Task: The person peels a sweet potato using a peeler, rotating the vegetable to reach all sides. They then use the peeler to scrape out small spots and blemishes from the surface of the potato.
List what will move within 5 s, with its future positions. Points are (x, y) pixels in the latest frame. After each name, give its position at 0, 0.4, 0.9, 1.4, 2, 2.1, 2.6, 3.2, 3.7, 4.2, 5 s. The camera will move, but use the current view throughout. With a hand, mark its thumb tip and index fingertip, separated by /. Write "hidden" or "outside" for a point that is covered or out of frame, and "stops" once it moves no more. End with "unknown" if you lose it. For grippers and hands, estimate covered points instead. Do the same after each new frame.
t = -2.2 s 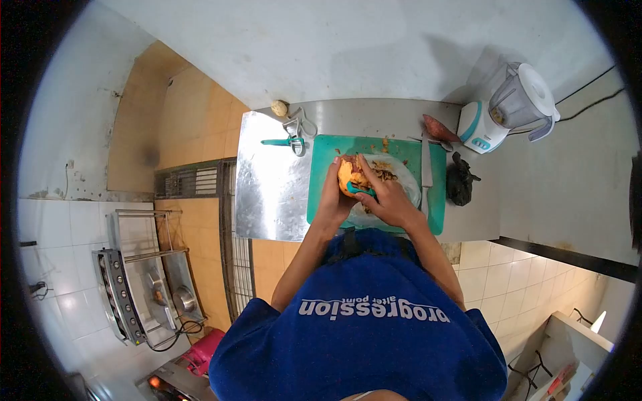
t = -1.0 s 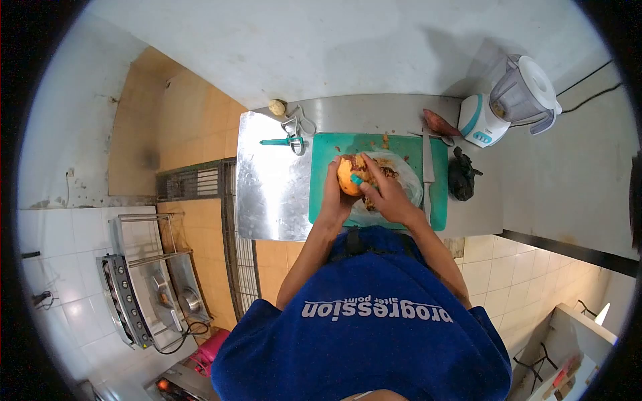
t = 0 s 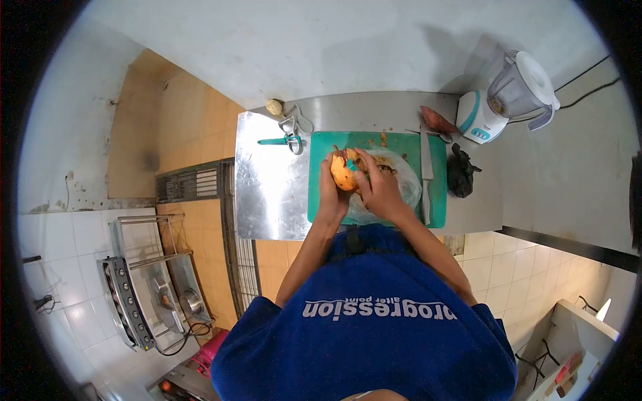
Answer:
large orange-fleshed sweet potato: (345, 170) (347, 170) (348, 172) (351, 172) (359, 171) (358, 172) (353, 172) (352, 172) (351, 170) stops
teal plastic peeler: (352, 166) (351, 175) (354, 166) (370, 169) (382, 157) (376, 159) (369, 163) (364, 162) (365, 158) (363, 154) (358, 152)
left hand: (326, 154)/(347, 150) (328, 156)/(345, 150) (327, 155)/(348, 150) (334, 155)/(347, 146) (354, 164)/(362, 150) (353, 163)/(356, 148) (360, 170)/(352, 152) (358, 165)/(348, 152) (352, 159)/(348, 150) (345, 154)/(354, 151) (334, 149)/(351, 145)
right hand: (355, 173)/(361, 143) (356, 177)/(363, 147) (359, 171)/(362, 149) (370, 171)/(369, 151) (389, 166)/(386, 149) (381, 165)/(374, 158) (378, 166)/(373, 142) (371, 170)/(365, 147) (372, 169)/(365, 148) (371, 162)/(365, 140) (365, 162)/(360, 140)

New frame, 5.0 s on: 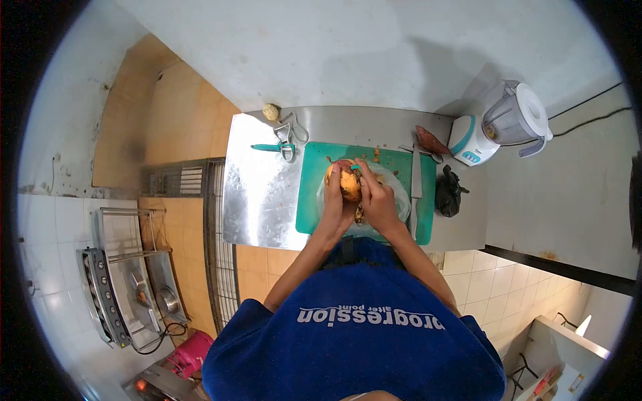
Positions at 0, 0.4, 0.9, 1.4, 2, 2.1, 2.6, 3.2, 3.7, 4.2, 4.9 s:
teal plastic peeler: (356, 167) (351, 181) (353, 173) (354, 172) (355, 169) (355, 169) (359, 171) (355, 172) (366, 171) (354, 165) (341, 181)
right hand: (362, 178)/(359, 156) (358, 187)/(349, 167) (363, 181)/(357, 161) (361, 183)/(357, 161) (362, 181)/(359, 158) (363, 179)/(359, 158) (367, 180)/(362, 159) (362, 181)/(356, 160) (373, 178)/(369, 157) (363, 179)/(360, 154) (353, 190)/(344, 169)

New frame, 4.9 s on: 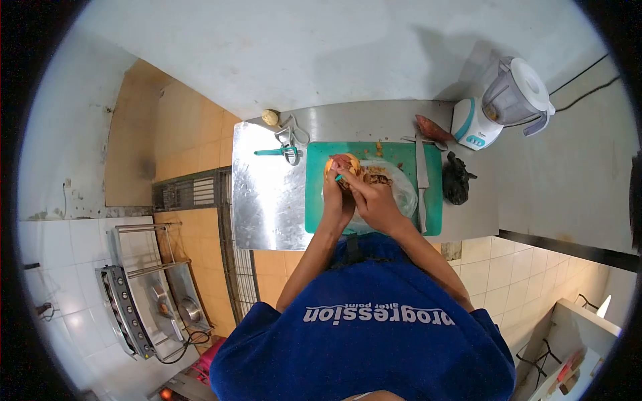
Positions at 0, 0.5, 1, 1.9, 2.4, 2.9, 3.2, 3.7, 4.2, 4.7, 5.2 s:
large orange-fleshed sweet potato: (344, 171) (347, 177) (349, 179) (347, 185) (349, 178) (345, 179) (346, 176) (345, 175) (347, 176) (346, 178) (349, 182)
teal plastic peeler: (340, 178) (351, 164) (352, 166) (346, 174) (355, 165) (350, 167) (350, 165) (351, 163) (356, 160) (350, 164) (352, 168)
right hand: (353, 186)/(342, 167) (365, 176)/(354, 154) (364, 175)/(355, 153) (360, 182)/(348, 161) (365, 177)/(357, 153) (362, 178)/(355, 153) (362, 175)/(355, 151) (361, 175)/(354, 150) (365, 169)/(358, 146) (361, 176)/(354, 153) (363, 179)/(355, 158)

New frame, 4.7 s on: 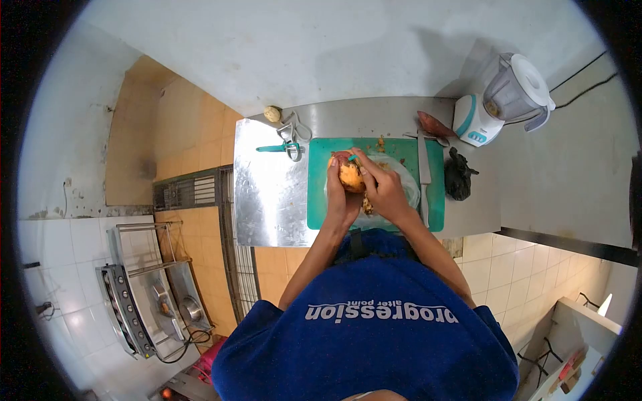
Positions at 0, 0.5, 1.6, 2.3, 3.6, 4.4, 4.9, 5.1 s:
large orange-fleshed sweet potato: (349, 172) (352, 176) (343, 169) (347, 172) (351, 175) (371, 184) (354, 189) (351, 192)
teal plastic peeler: (353, 158) (355, 162) (351, 157) (352, 160) (366, 176) (388, 172) (384, 169) (360, 198)
left hand: (332, 158)/(350, 153) (334, 157)/(355, 153) (327, 157)/(343, 151) (330, 154)/(349, 151) (344, 172)/(338, 151) (381, 194)/(361, 166) (367, 195)/(346, 174) (364, 201)/(345, 174)
right hand: (365, 170)/(357, 147) (366, 173)/(358, 153) (361, 167)/(355, 143) (364, 170)/(356, 145) (378, 174)/(375, 154) (395, 173)/(394, 151) (389, 178)/(387, 159) (370, 190)/(365, 172)

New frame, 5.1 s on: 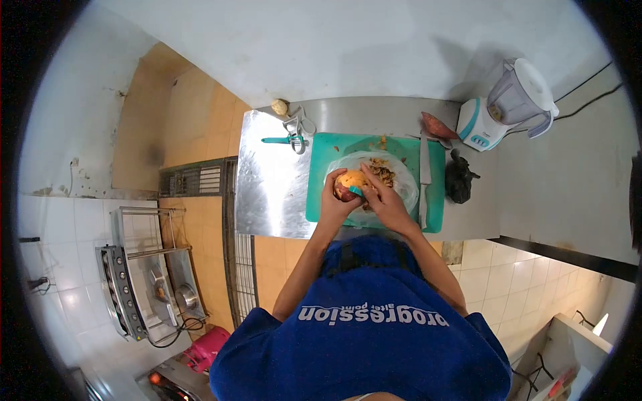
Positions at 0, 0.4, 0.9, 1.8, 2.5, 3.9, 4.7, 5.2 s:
large orange-fleshed sweet potato: (349, 185) (342, 180) (356, 189) (374, 190) (368, 198) (357, 188) (358, 189) (363, 189)
teal plastic peeler: (357, 191) (356, 175) (374, 178) (382, 188) (373, 193) (360, 182) (361, 184) (370, 173)
left hand: (361, 195)/(345, 168) (356, 191)/(343, 163) (364, 199)/(355, 171) (387, 200)/(363, 175) (385, 213)/(372, 179) (370, 202)/(359, 170) (372, 203)/(361, 172) (377, 201)/(365, 167)
right hand: (367, 183)/(364, 166) (364, 170)/(358, 158) (380, 175)/(379, 167) (392, 186)/(392, 165) (382, 205)/(375, 180) (368, 192)/(359, 173) (373, 192)/(361, 171) (382, 184)/(371, 162)

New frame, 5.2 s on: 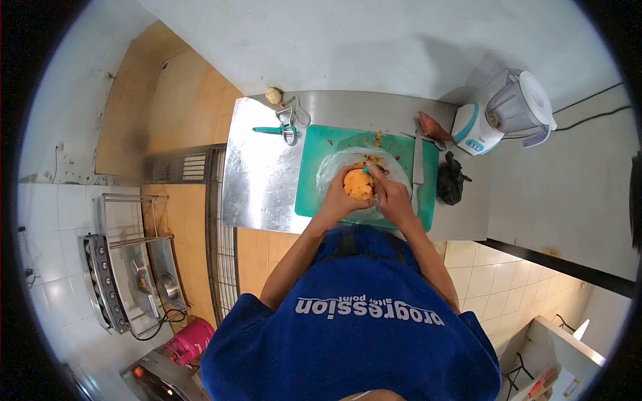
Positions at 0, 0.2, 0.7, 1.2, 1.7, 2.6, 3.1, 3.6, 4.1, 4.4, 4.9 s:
large orange-fleshed sweet potato: (358, 185) (361, 188) (354, 182) (364, 192) (357, 180) (352, 179) (355, 183) (354, 173) (356, 177) stops
left hand: (371, 199)/(361, 164) (370, 204)/(360, 168) (368, 198)/(359, 162) (375, 208)/(368, 172) (369, 200)/(360, 162) (365, 195)/(355, 161) (369, 198)/(357, 161) (369, 191)/(353, 152) (368, 196)/(355, 159) stops
right hand: (377, 182)/(368, 159) (377, 183)/(368, 161) (371, 185)/(362, 163) (380, 179)/(373, 157) (381, 185)/(375, 163) (374, 187)/(363, 166) (370, 185)/(360, 163) (375, 180)/(369, 155) (378, 180)/(371, 157) (382, 172)/(376, 149) (379, 178)/(372, 155)

